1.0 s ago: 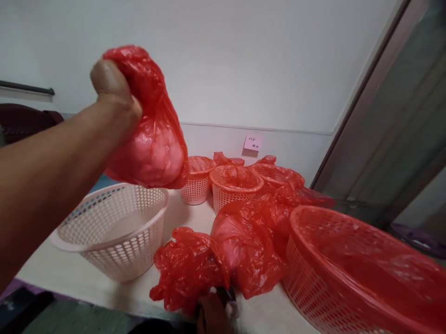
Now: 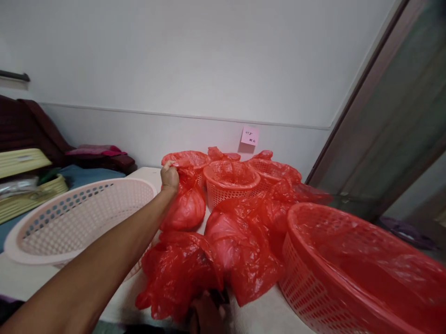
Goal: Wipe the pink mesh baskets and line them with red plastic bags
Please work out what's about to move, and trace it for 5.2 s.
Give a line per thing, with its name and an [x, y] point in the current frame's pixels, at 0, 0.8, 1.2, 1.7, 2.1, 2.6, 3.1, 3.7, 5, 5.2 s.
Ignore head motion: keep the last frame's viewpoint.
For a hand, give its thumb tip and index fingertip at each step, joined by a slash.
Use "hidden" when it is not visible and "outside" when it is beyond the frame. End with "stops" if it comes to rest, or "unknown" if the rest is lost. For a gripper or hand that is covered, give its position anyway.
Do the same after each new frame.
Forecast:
filled red plastic bag: [186, 204] [180, 216] stops
crumpled empty red plastic bag: [179, 274] [182, 278] [178, 274] [175, 279] [168, 280] [172, 286] [159, 298] [168, 298] hidden hidden
brown and white striped cloth: [220, 301] [221, 302] [205, 300] [190, 309] [203, 313] [229, 330] [198, 299] [197, 300] outside outside
left hand: [176, 159]/[179, 163] [186, 264]/[184, 246] [174, 313]/[176, 289] [172, 305]/[176, 285] [169, 302]/[173, 284] [187, 315]/[194, 301] [173, 310]/[178, 295] [186, 239]/[183, 231] outside outside
right hand: [198, 314]/[191, 303] [200, 313]/[194, 299] [203, 313]/[199, 294] [205, 316]/[197, 284] [214, 316]/[208, 297] outside/[238, 314] [208, 308]/[206, 298] [210, 316]/[208, 302] outside outside

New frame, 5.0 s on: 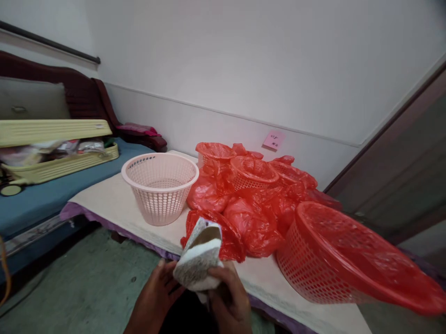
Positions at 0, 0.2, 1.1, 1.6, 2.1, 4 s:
pale pink mesh basket: [161, 186] [161, 186] [161, 186] [161, 186] [161, 186] [155, 195]
brown and white striped cloth: [200, 260] [187, 267] [192, 296] [193, 302] [179, 277] [226, 263]
left hand: [168, 257]/[182, 260] [174, 263]/[186, 269] [198, 303]/[200, 286] unknown
right hand: [209, 290]/[206, 275] [188, 322]/[180, 297] [210, 281]/[201, 276] [182, 281]/[181, 271] [197, 294]/[200, 255] [245, 256]/[241, 247]

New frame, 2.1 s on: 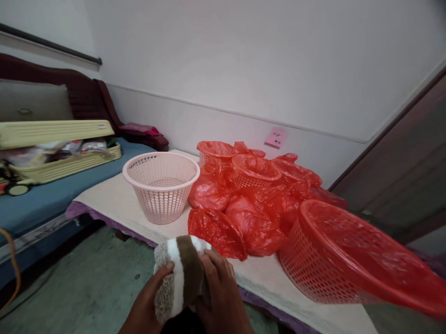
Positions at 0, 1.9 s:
pale pink mesh basket: [162, 186] [155, 194]
brown and white striped cloth: [180, 276] [227, 262]
left hand: [177, 294]/[169, 267] [127, 192]/[123, 172]
right hand: [198, 293]/[200, 253] [246, 255]/[242, 246]

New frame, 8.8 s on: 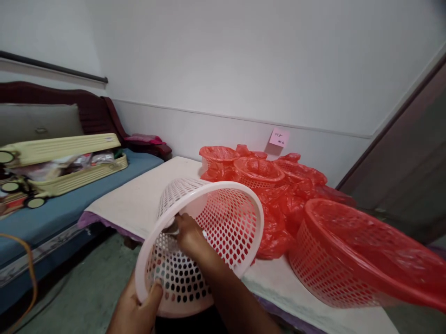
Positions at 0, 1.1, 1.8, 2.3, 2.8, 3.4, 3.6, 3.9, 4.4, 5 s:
pale pink mesh basket: [199, 241] [187, 235] [199, 223] [202, 248] [197, 234] [200, 231] [201, 243] [202, 253] [200, 242] [196, 225]
brown and white striped cloth: hidden [179, 278] [175, 254] [178, 246] [170, 272] [171, 253] [168, 252] [183, 241] [183, 284] [173, 255]
left hand: [162, 275]/[158, 258] [146, 234]/[148, 227] [162, 241]/[160, 233] [159, 251]/[161, 242] [155, 231]/[156, 222] [159, 256]/[161, 249] [152, 256]/[154, 249] [157, 255]/[160, 247] [154, 234]/[156, 228] [167, 260]/[167, 252]

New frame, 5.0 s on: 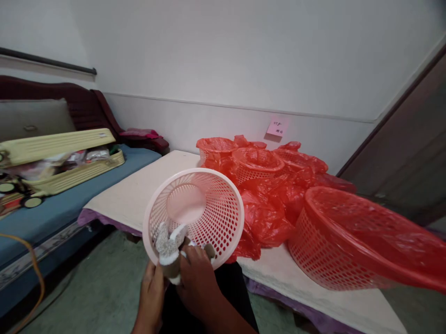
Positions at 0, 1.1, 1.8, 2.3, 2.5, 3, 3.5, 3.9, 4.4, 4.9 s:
pale pink mesh basket: [194, 218] [204, 235] [196, 218] [191, 221] [197, 219] [189, 224] [192, 231] [190, 218] [193, 218] [196, 228]
brown and white striped cloth: [171, 249] [189, 224] [175, 255] [167, 254] [176, 239] [162, 242] [176, 234] [177, 254] [171, 247] [188, 243]
left hand: [165, 254]/[165, 246] [177, 262]/[169, 250] [160, 229]/[157, 226] [156, 237]/[152, 228] [166, 265]/[166, 254] [173, 270]/[170, 257] [164, 267]/[162, 261] [158, 253]/[156, 256] [167, 259]/[168, 252] [155, 250]/[156, 261]
right hand: [179, 280]/[176, 265] [198, 232]/[193, 225] [188, 274]/[182, 258] [175, 283]/[168, 263] [174, 276]/[171, 249] [174, 262]/[170, 252] [187, 252]/[183, 248] [193, 273]/[185, 257] [181, 276]/[176, 255] [204, 260]/[199, 255]

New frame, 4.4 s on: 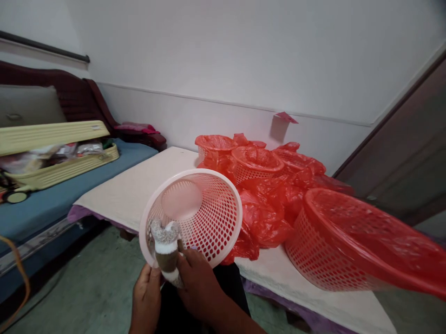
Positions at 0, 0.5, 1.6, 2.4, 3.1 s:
pale pink mesh basket: [191, 218] [194, 228] [196, 228] [201, 231] [201, 232]
brown and white striped cloth: [167, 249] [185, 243] [194, 233] [176, 242] [177, 229]
left hand: [163, 261]/[165, 253] [151, 252]/[152, 263] [152, 245]/[152, 254] [165, 249]/[162, 258] [165, 247]/[164, 255]
right hand: [178, 279]/[173, 257] [202, 262]/[197, 256] [205, 244]/[203, 241] [182, 268]/[176, 253] [178, 234]/[176, 229]

